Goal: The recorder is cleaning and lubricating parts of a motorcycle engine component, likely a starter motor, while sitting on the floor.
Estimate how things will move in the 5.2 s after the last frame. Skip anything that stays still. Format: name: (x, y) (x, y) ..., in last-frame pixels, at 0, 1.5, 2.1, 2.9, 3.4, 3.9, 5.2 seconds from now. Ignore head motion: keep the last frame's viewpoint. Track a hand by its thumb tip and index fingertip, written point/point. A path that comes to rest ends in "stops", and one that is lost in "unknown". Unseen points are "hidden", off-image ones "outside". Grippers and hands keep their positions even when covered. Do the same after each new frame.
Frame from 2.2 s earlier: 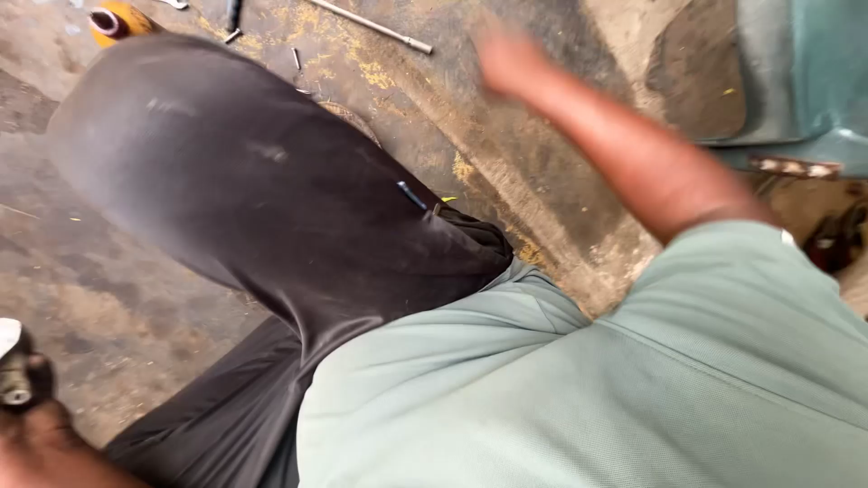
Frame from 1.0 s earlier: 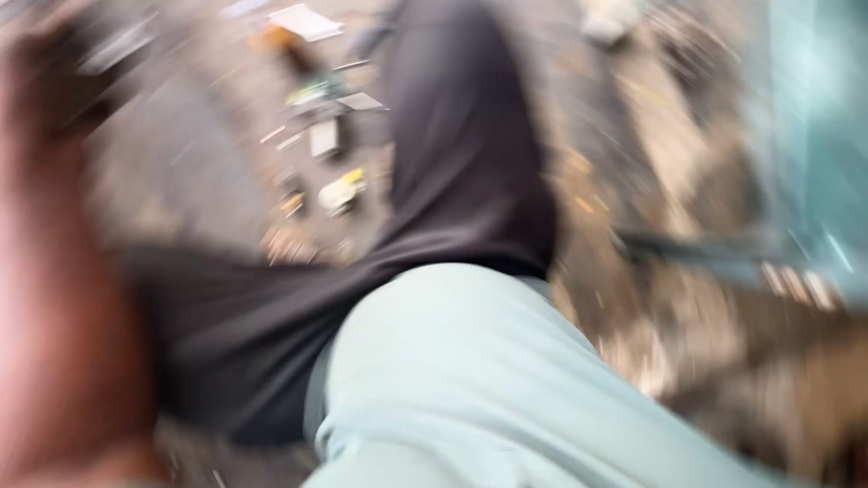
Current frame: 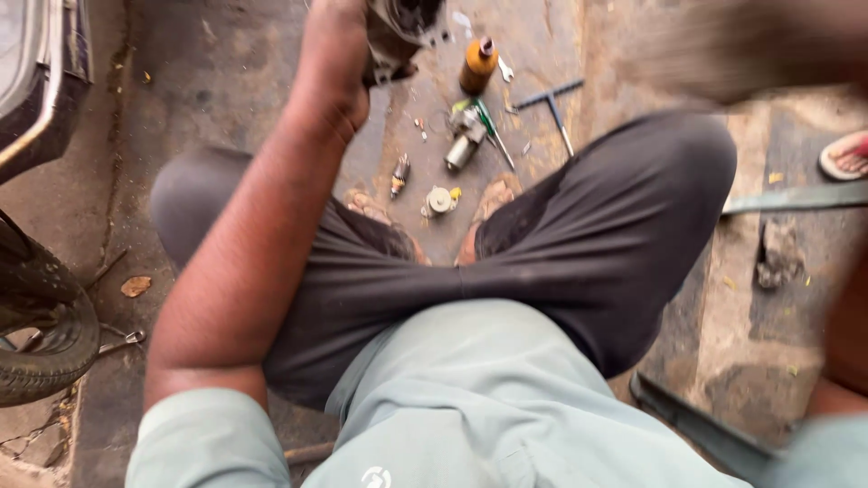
metal starter motor end housing: (400, 34) (412, 22) (408, 15) (401, 14) (401, 22) (392, 33) (322, 66)
black ring-shaped brush holder: (414, 14) (417, 15) outside outside outside outside outside
dirty grey rag: hidden outside outside (443, 7) outside outside outside
left hand: outside outside/(403, 2) outside/(390, 8) outside/(392, 2) outside/(391, 6) outside/(394, 14) (397, 53)/(384, 60)

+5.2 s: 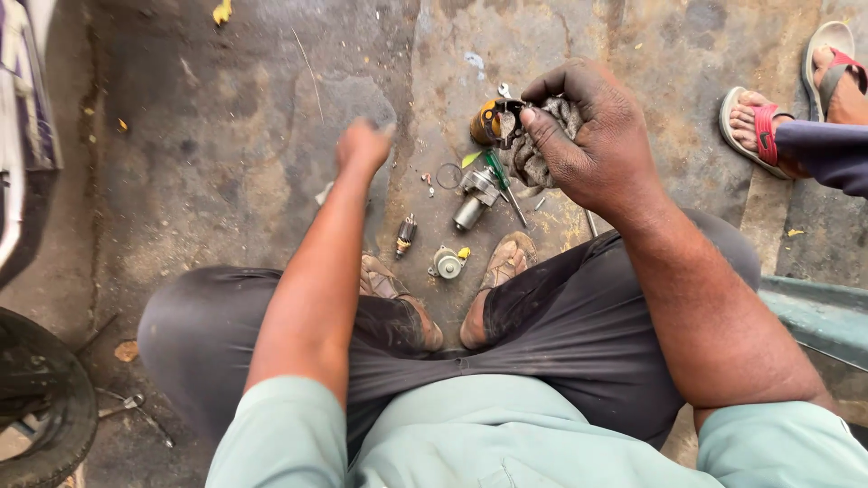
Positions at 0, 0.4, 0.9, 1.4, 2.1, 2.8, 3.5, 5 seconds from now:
black ring-shaped brush holder: (506, 122) (476, 118) (438, 175) (443, 182) (458, 166) (478, 205) (488, 229) (477, 233)
dirty grey rag: (545, 142) (531, 158) (510, 182) (527, 207) (499, 214) (506, 251) hidden hidden
left hand: (394, 131)/(380, 134) (487, 127)/(488, 95) (436, 167)/(450, 150) (436, 170)/(464, 162) (484, 210)/(455, 127) (513, 250)/(461, 185) (523, 275)/(463, 210) (515, 275)/(452, 216)
right hand: (530, 115)/(537, 98) (501, 146)/(510, 121) (472, 188)/(472, 155) (471, 210)/(478, 186) (474, 177)/(479, 163) (471, 201)/(462, 189) (474, 229)/(468, 218) (469, 231)/(460, 217)

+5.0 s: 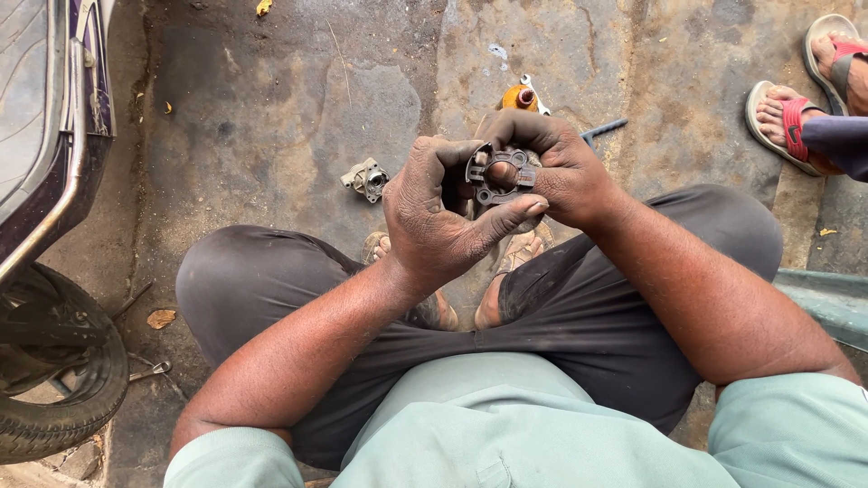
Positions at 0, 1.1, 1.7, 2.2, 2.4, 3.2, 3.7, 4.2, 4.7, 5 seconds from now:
black ring-shaped brush holder: (500, 174) (495, 121) (484, 129) (475, 134) (465, 141) (467, 137) (475, 131) (484, 131) (497, 144) (492, 141)
dirty grey rag: hidden (540, 158) (529, 182) (534, 157) (541, 140) (498, 114) (521, 123) (531, 165) (520, 188) (526, 172)
left hand: (534, 211)/(478, 153) (494, 151)/(473, 92) (510, 160)/(477, 90) (505, 151)/(471, 106) (499, 145)/(462, 116) (487, 154)/(472, 108) (500, 148)/(482, 105) (522, 165)/(468, 103) (527, 172)/(470, 123) (530, 167)/(464, 123)
right hand: (493, 171)/(485, 164) (510, 128)/(514, 113) (519, 125)/(510, 109) (516, 120)/(512, 102) (491, 148)/(505, 123) (471, 159)/(481, 141) (496, 130)/(505, 120) (509, 122)/(504, 113) (506, 131)/(497, 120) (503, 145)/(502, 124)

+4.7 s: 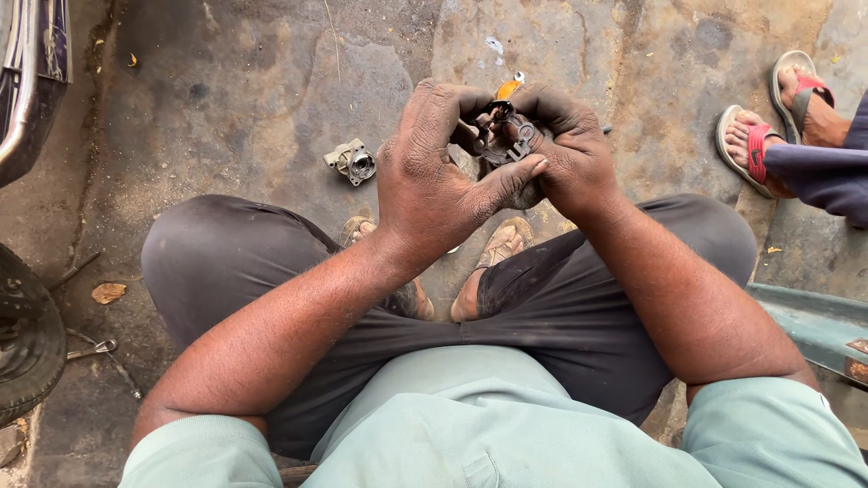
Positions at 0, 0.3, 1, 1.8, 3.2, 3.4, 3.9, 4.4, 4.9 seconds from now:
black ring-shaped brush holder: (509, 136) (507, 131) (501, 146) (505, 148) (500, 114) (480, 88) (468, 87) (491, 102) (487, 104)
dirty grey rag: (522, 183) (535, 167) (520, 198) (529, 192) (563, 146) (575, 133) (538, 135) (559, 128) (555, 132)
left hand: (542, 167)/(490, 110) (546, 162)/(484, 109) (555, 170)/(485, 126) (548, 167)/(490, 129) (469, 107)/(510, 98) (439, 75)/(501, 87) (422, 66)/(498, 95) (458, 83)/(503, 114) (449, 96)/(505, 112)
right hand: (515, 124)/(507, 112) (518, 137)/(514, 116) (491, 144)/(495, 135) (505, 143)/(502, 142) (560, 103)/(559, 106) (541, 113)/(552, 101) (492, 136)/(512, 108) (518, 107)/(526, 97) (527, 112)/(524, 89)

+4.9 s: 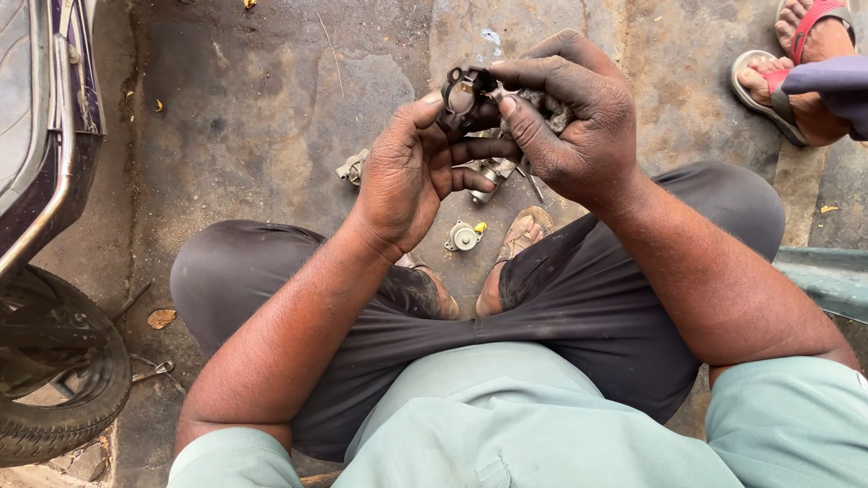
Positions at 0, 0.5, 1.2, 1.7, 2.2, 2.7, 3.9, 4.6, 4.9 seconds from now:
black ring-shaped brush holder: (468, 98) (488, 114) (484, 115) (499, 109) (499, 110) (474, 90) (466, 119) (466, 115) (462, 112)
dirty grey rag: (540, 115) (545, 115) (526, 155) (522, 160) (520, 152) (526, 122) (518, 147) (525, 147) (525, 142)
left hand: (428, 96)/(490, 103) (450, 122)/(490, 116) (465, 104)/(488, 129) (484, 127)/(503, 146) (486, 130)/(501, 153) (478, 120)/(482, 95) (502, 156)/(481, 109) (441, 110)/(480, 122) (428, 103)/(474, 127)
right hand: (509, 99)/(502, 77) (516, 101)/(504, 79) (487, 110)/(494, 107) (491, 105)/(497, 105) (485, 104)/(501, 112) (507, 90)/(519, 84) (499, 107)/(505, 110) (497, 114)/(509, 122) (505, 111)/(508, 111)

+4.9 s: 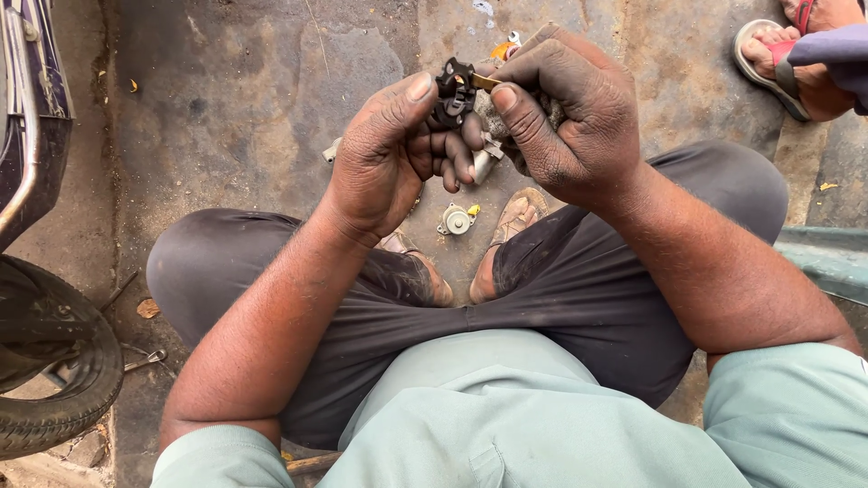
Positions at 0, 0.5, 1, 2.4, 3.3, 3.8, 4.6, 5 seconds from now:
black ring-shaped brush holder: (454, 92) (458, 90) (447, 97) (451, 100) (441, 134) (458, 113) (466, 109) (476, 89)
dirty grey rag: (522, 125) (534, 113) (533, 110) (522, 154) (491, 144) (513, 128) (513, 132) (520, 113)
left hand: (416, 84)/(468, 108) (412, 69)/(472, 114) (404, 60)/(479, 126) (419, 79)/(458, 64) (433, 74)/(457, 82) (422, 71)/(456, 78) (426, 87)/(461, 88) (438, 88)/(467, 62)
right hand: (501, 90)/(504, 90) (504, 85)/(514, 91) (505, 98)/(514, 70) (452, 143)/(465, 124) (445, 180)/(451, 92) (445, 167)/(481, 82) (446, 162)/(489, 85) (455, 144)/(506, 84)

